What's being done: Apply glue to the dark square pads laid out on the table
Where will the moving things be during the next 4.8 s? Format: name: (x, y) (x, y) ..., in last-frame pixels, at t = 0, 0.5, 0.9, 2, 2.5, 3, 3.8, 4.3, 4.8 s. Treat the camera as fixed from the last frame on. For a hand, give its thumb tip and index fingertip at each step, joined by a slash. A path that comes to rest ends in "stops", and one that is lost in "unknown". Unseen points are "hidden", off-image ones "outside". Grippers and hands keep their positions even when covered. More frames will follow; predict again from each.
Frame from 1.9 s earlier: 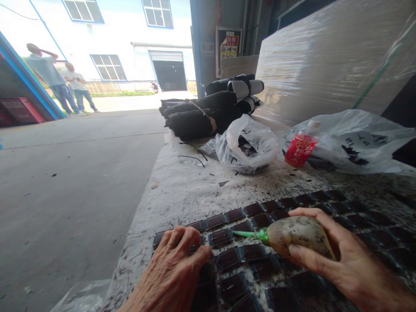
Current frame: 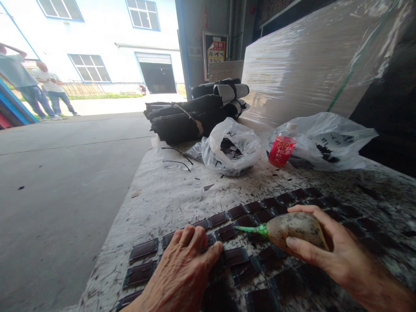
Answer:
glue squeeze bottle with green nozzle: (292, 232) (297, 232) (296, 231) (311, 228) (318, 226) (320, 226) (326, 223) (332, 222) (336, 222)
left hand: (199, 273)/(223, 259) (202, 266)/(223, 258) (207, 258)/(234, 242) (217, 232)/(238, 233) (222, 225)/(237, 233) (230, 222)/(237, 233) (232, 223)/(237, 231) (236, 223)/(239, 226) (234, 223)/(238, 227)
right hand: (288, 236)/(288, 215) (295, 233)/(294, 213) (292, 232)/(292, 213) (308, 229)/(307, 212) (316, 226)/(314, 210) (318, 226)/(318, 211) (327, 227)/(325, 210) (329, 223)/(330, 209) (334, 221)/(334, 208)

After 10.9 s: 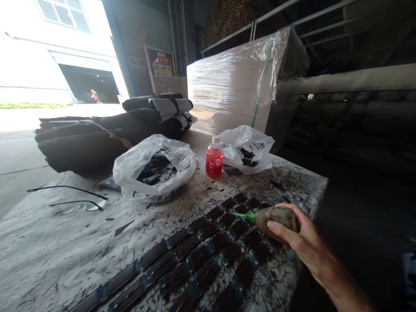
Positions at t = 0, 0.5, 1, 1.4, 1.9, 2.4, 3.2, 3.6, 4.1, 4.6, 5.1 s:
glue squeeze bottle with green nozzle: (273, 220) (276, 221) (280, 223) (278, 221) (282, 220) (282, 221) (285, 221) (285, 222) (290, 219) (294, 216) (293, 219)
right hand: (272, 220)/(276, 209) (273, 217)/(278, 208) (279, 219)/(281, 212) (278, 217)/(279, 210) (283, 216)/(283, 209) (282, 220)/(282, 212) (285, 217)/(285, 210) (287, 220)/(286, 211) (289, 216)/(292, 208) (290, 212)/(295, 206) (293, 216)/(297, 209)

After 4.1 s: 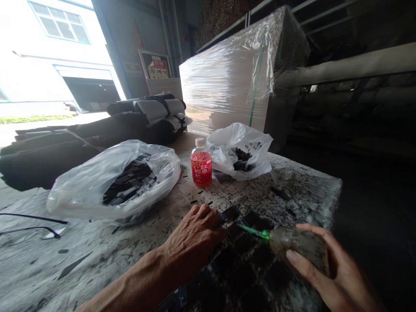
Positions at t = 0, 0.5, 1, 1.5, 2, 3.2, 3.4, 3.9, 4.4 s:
glue squeeze bottle with green nozzle: (296, 249) (301, 245) (301, 248) (303, 248) hidden (303, 248) (307, 250) (306, 251) (311, 252)
left hand: (218, 240)/(223, 242) (220, 237)/(225, 242) (221, 236)/(223, 238) (218, 228)/(225, 238) (232, 226)/(242, 231) (234, 225)/(238, 226) (232, 224)/(244, 225) (238, 220)/(248, 225) (237, 219)/(249, 225)

